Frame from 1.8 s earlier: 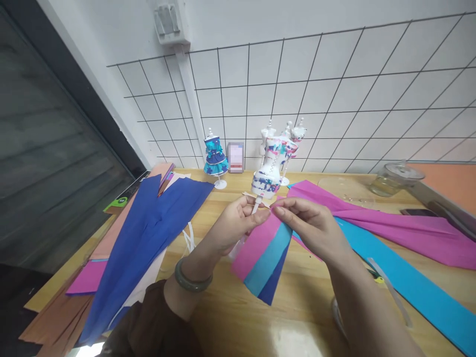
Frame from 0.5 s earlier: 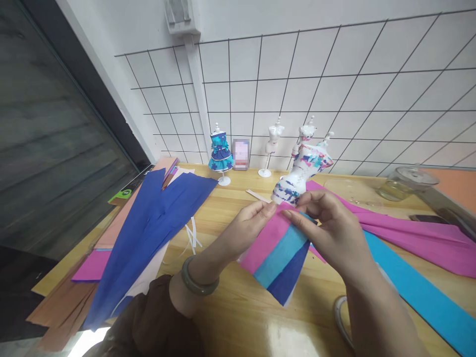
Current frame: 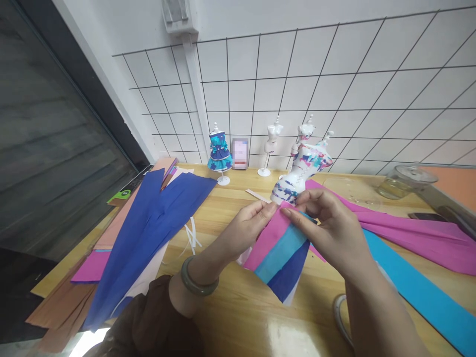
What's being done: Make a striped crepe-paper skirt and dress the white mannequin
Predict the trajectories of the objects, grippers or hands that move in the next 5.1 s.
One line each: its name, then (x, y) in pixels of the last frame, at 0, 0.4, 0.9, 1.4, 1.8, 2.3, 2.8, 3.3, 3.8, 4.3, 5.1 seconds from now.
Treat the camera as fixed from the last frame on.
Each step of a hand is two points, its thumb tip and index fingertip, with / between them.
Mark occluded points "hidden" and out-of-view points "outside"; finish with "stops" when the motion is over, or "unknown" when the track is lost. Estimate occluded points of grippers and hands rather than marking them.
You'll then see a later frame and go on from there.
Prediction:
paint-speckled white mannequin: (297, 176) (298, 176) (292, 179) (290, 178) (285, 173) (295, 180) (286, 188) (282, 190) (275, 181) (272, 180) (276, 183)
striped crepe-paper skirt: (280, 250) (280, 251) (277, 255) (276, 251) (275, 250) (284, 254) (286, 261) (286, 262) (274, 254) (272, 254) (285, 261)
left hand: (277, 203)/(282, 217) (283, 208)/(283, 217) (282, 208)/(281, 216) (277, 209)/(275, 220) (270, 206)/(266, 218) (278, 211)/(274, 225) (283, 221)/(277, 191) (278, 221)/(275, 194) (267, 212)/(266, 186) (267, 210)/(264, 183) (271, 213)/(268, 185)
right hand: (287, 211)/(295, 205) (287, 210)/(295, 207) (283, 213)/(290, 211) (282, 215)/(286, 210) (283, 209)/(295, 205) (293, 198)/(285, 205) (286, 206)/(278, 202) (285, 206)/(279, 213) (282, 211)/(277, 210) (278, 221)/(267, 217) (279, 215)/(279, 216)

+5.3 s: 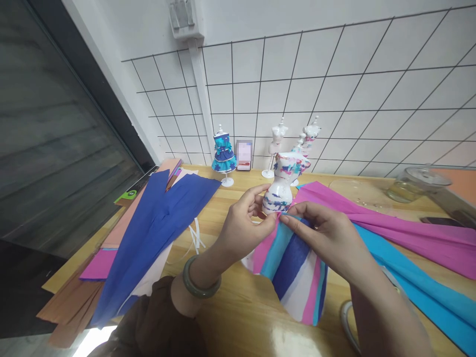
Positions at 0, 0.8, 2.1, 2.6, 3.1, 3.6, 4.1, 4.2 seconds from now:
striped crepe-paper skirt: (290, 264) (298, 276) (276, 258) (277, 257) stops

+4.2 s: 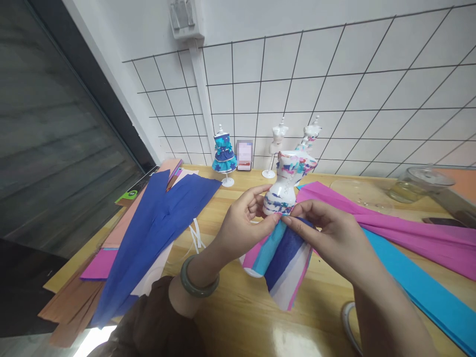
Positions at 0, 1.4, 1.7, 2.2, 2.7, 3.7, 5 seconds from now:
right hand: (286, 218)/(289, 219) (284, 224)/(283, 216) (286, 226)/(280, 222) (287, 224)/(283, 224) (286, 223)/(284, 225) (287, 225)/(286, 230) (286, 231)/(289, 230)

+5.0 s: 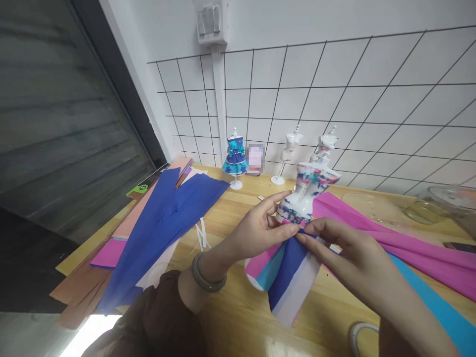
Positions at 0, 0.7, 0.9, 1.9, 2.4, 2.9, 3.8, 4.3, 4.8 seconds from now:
striped crepe-paper skirt: (287, 270) (285, 267) (284, 267) (282, 260) (284, 264) (284, 264) (293, 274) (291, 281) (292, 279)
left hand: (301, 230)/(295, 192) (300, 228)/(291, 191) (300, 227)/(288, 189) (298, 226)/(287, 188) (301, 232)/(291, 191) (301, 230)/(291, 192) (304, 231)/(291, 200) (298, 228)/(289, 198) (302, 233)/(297, 204)
right hand: (299, 240)/(300, 238) (300, 236)/(298, 235) (302, 236)/(299, 237) (303, 235)/(295, 236) (304, 231)/(301, 232) (303, 230)/(303, 233) (305, 232)/(306, 230) (304, 236)/(300, 231) (304, 238)/(301, 238)

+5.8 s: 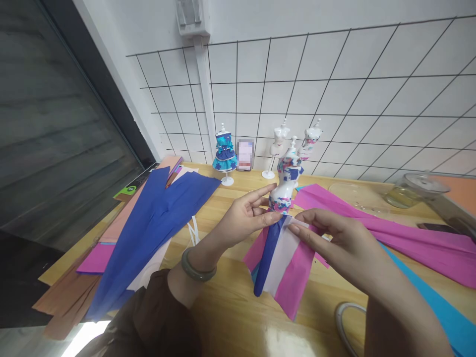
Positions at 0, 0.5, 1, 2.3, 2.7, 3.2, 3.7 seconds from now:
paint-speckled white mannequin: (286, 186) (286, 189) (289, 193) (290, 195) stops
striped crepe-paper skirt: (280, 262) (282, 267) (284, 270) (278, 264) (274, 260) (274, 266) (274, 272)
left hand: (281, 217)/(277, 184) (281, 227)/(279, 186) (284, 231)/(281, 186) (285, 226)/(282, 189) (283, 222)/(279, 189) (277, 229)/(283, 193) (274, 230)/(283, 192)
right hand: (292, 227)/(293, 235) (293, 229)/(284, 227) (291, 227)/(287, 232) (289, 229)/(286, 231) (290, 228)/(289, 234) (288, 232)/(293, 244) (289, 244)/(291, 256)

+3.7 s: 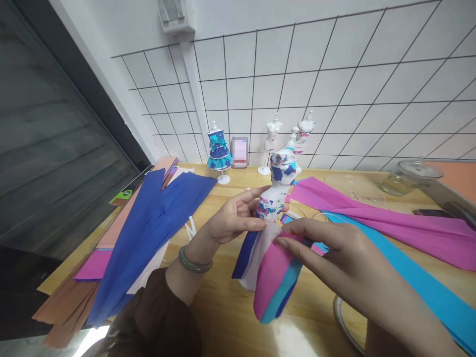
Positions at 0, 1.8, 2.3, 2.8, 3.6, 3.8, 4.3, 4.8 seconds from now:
striped crepe-paper skirt: (268, 269) (279, 281) (281, 277) (278, 276) (269, 260) (269, 259) (265, 259) (271, 263)
left hand: (266, 226)/(275, 188) (272, 229)/(278, 191) (273, 230)/(278, 191) (273, 233)/(279, 190) (280, 225)/(279, 187) (276, 216)/(279, 187) (273, 230)/(274, 190) (276, 231)/(282, 194)

